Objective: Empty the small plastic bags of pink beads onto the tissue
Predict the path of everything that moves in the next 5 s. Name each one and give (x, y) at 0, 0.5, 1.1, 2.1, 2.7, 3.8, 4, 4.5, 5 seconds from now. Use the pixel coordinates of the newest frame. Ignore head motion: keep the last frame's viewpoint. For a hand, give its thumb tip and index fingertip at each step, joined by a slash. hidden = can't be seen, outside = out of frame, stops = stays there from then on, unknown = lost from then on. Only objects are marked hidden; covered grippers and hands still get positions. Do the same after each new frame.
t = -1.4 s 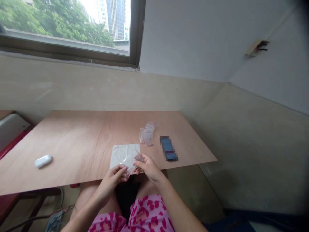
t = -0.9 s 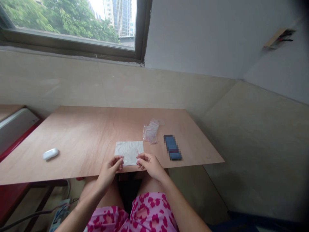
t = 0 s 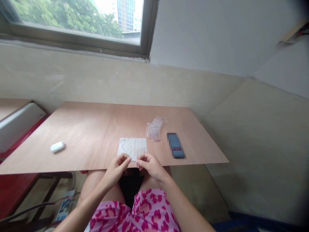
small clear plastic bag: (134, 162) (131, 166) (132, 166) (132, 168) (133, 165) (133, 170) (133, 172) (129, 166) (126, 152)
left hand: (131, 157)/(128, 163) (132, 162)/(129, 171) (132, 163)/(131, 172) (133, 166)/(132, 174) (135, 171)/(136, 158) (140, 181)/(136, 171) (140, 180)/(137, 170) (136, 173)/(133, 165) (130, 156)/(129, 148)
right hand: (135, 161)/(138, 162) (129, 166)/(130, 172) (131, 164)/(132, 171) (132, 167)/(134, 170) (135, 165)/(137, 163) (135, 176)/(136, 178) (134, 176)/(135, 180) (135, 169)/(132, 162) (140, 150)/(137, 150)

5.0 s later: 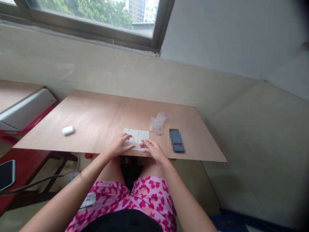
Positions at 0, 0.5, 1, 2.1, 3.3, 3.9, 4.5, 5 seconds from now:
small clear plastic bag: (131, 141) (134, 136) (132, 135) (116, 125) stops
small clear plastic bag: hidden hidden hidden (157, 124) (139, 156) (138, 150) (138, 150) (133, 154)
left hand: (135, 145)/(134, 138) (134, 141)/(135, 135) (135, 139)/(135, 132) (126, 134)/(127, 126) (135, 153)/(133, 160) (130, 149)/(128, 154) (130, 150)/(127, 154) (135, 150)/(131, 155)
right hand: (144, 140)/(141, 141) (142, 139)/(141, 128) (139, 141)/(137, 130) (158, 129)/(160, 126) (142, 150)/(141, 149) (146, 144)/(146, 142) (147, 144)/(146, 143) (134, 155)/(134, 157)

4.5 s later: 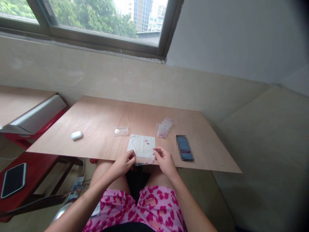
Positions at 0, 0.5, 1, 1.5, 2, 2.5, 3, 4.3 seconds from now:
small clear plastic bag: (144, 158) (139, 163) (139, 166) (142, 166) (142, 167) (141, 167) (141, 167) (140, 164)
left hand: (136, 157)/(134, 161) (142, 158)/(137, 162) (142, 163)/(139, 171) (143, 160)/(141, 169) (143, 165)/(141, 172) (144, 170)/(141, 172) (144, 165)/(141, 172) (145, 172)/(144, 155)
right hand: (154, 151)/(153, 150) (141, 163)/(141, 166) (136, 171)/(137, 173) (142, 165)/(141, 173) (143, 167)/(140, 174) (140, 165)/(141, 175) (141, 166)/(140, 173) (145, 163)/(142, 164)

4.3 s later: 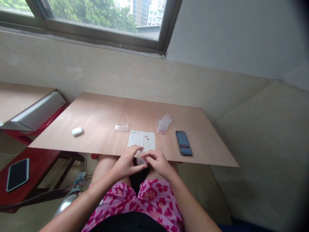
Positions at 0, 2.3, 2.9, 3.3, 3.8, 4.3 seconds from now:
small clear plastic bag: (141, 158) (141, 167) (140, 167) (141, 161) (139, 136) (142, 136)
right hand: (145, 157)/(142, 158) (141, 176)/(138, 169) (142, 177)/(136, 168) (146, 159)/(140, 158) (153, 131)/(149, 128) (152, 133)/(149, 128)

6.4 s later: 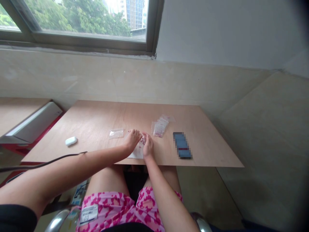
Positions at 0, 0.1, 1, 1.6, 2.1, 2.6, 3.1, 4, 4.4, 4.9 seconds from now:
small clear plastic bag: (139, 139) (139, 139) (129, 134) (120, 131) (115, 132) stops
small clear plastic bag: hidden hidden hidden (158, 129) (161, 128) (153, 139) (139, 158) (135, 159) (136, 167) (135, 168)
left hand: (135, 139)/(139, 138) (135, 139)/(138, 138) (131, 133)/(134, 132) (124, 134)/(123, 124) (123, 135)/(122, 129) (136, 156)/(137, 152) (137, 162)/(137, 160) (132, 153)/(130, 150) (140, 164)/(136, 171) (137, 164)/(136, 170)

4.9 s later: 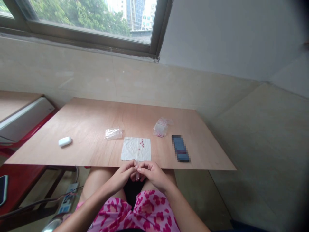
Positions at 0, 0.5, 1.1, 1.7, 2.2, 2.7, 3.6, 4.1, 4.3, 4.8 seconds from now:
small clear plastic bag: (137, 171) (137, 167) (138, 168) (139, 167) (136, 170) (136, 177) (136, 177) (130, 147) (131, 144) (134, 141)
left hand: (139, 167)/(137, 174) (140, 166)/(137, 175) (140, 170)/(140, 178) (139, 174)/(137, 167) (142, 178)/(142, 162) (141, 185)/(145, 169) (142, 185)/(140, 187) (135, 152)/(133, 145) (133, 148)/(133, 142) (136, 147)/(136, 141)
right hand: (136, 169)/(138, 175) (137, 172)/(137, 176) (137, 170)/(139, 176) (139, 168)/(140, 164) (139, 168)/(141, 168) (138, 179)/(138, 185) (134, 189)/(129, 182) (153, 136)/(149, 135) (150, 134)/(147, 131) (149, 134)/(146, 131)

